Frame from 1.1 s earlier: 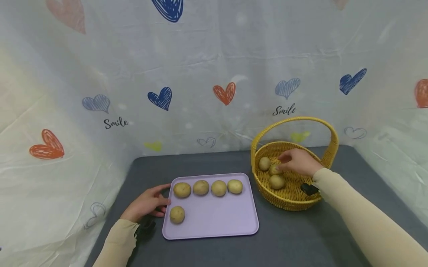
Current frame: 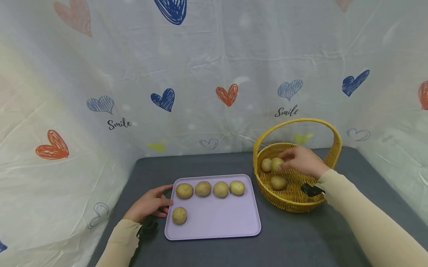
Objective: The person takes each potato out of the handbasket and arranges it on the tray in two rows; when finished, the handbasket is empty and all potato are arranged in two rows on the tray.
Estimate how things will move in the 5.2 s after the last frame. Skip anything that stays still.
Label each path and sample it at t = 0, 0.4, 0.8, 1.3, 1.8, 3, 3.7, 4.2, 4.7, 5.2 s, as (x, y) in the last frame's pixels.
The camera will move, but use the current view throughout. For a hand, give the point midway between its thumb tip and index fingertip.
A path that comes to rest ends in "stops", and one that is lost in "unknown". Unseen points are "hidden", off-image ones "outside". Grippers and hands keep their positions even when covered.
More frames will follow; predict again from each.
small yellow potato: (278, 165) (260, 177) (219, 198) (200, 211) stops
right hand: (275, 163) (257, 177) (217, 198) (197, 210) (197, 211) (222, 203) (281, 183) (278, 181) stops

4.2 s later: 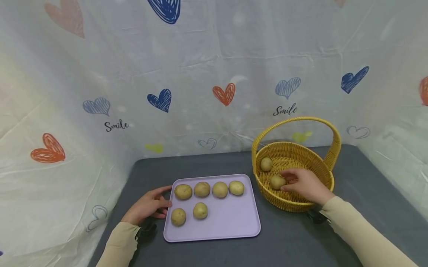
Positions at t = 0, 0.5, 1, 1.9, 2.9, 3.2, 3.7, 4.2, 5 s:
small yellow-brown potato: (278, 182) (278, 182) (278, 183) (244, 186) (222, 210) stops
right hand: (278, 181) (276, 180) (275, 182) (244, 186) (220, 210) (219, 210) (221, 209) (262, 173) (266, 163)

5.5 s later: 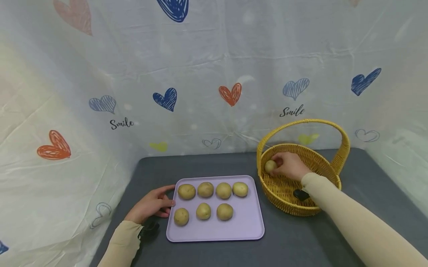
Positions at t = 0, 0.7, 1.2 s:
small yellow-brown potato: (271, 167) (275, 164) (268, 179)
right hand: (270, 167) (272, 165) (265, 180)

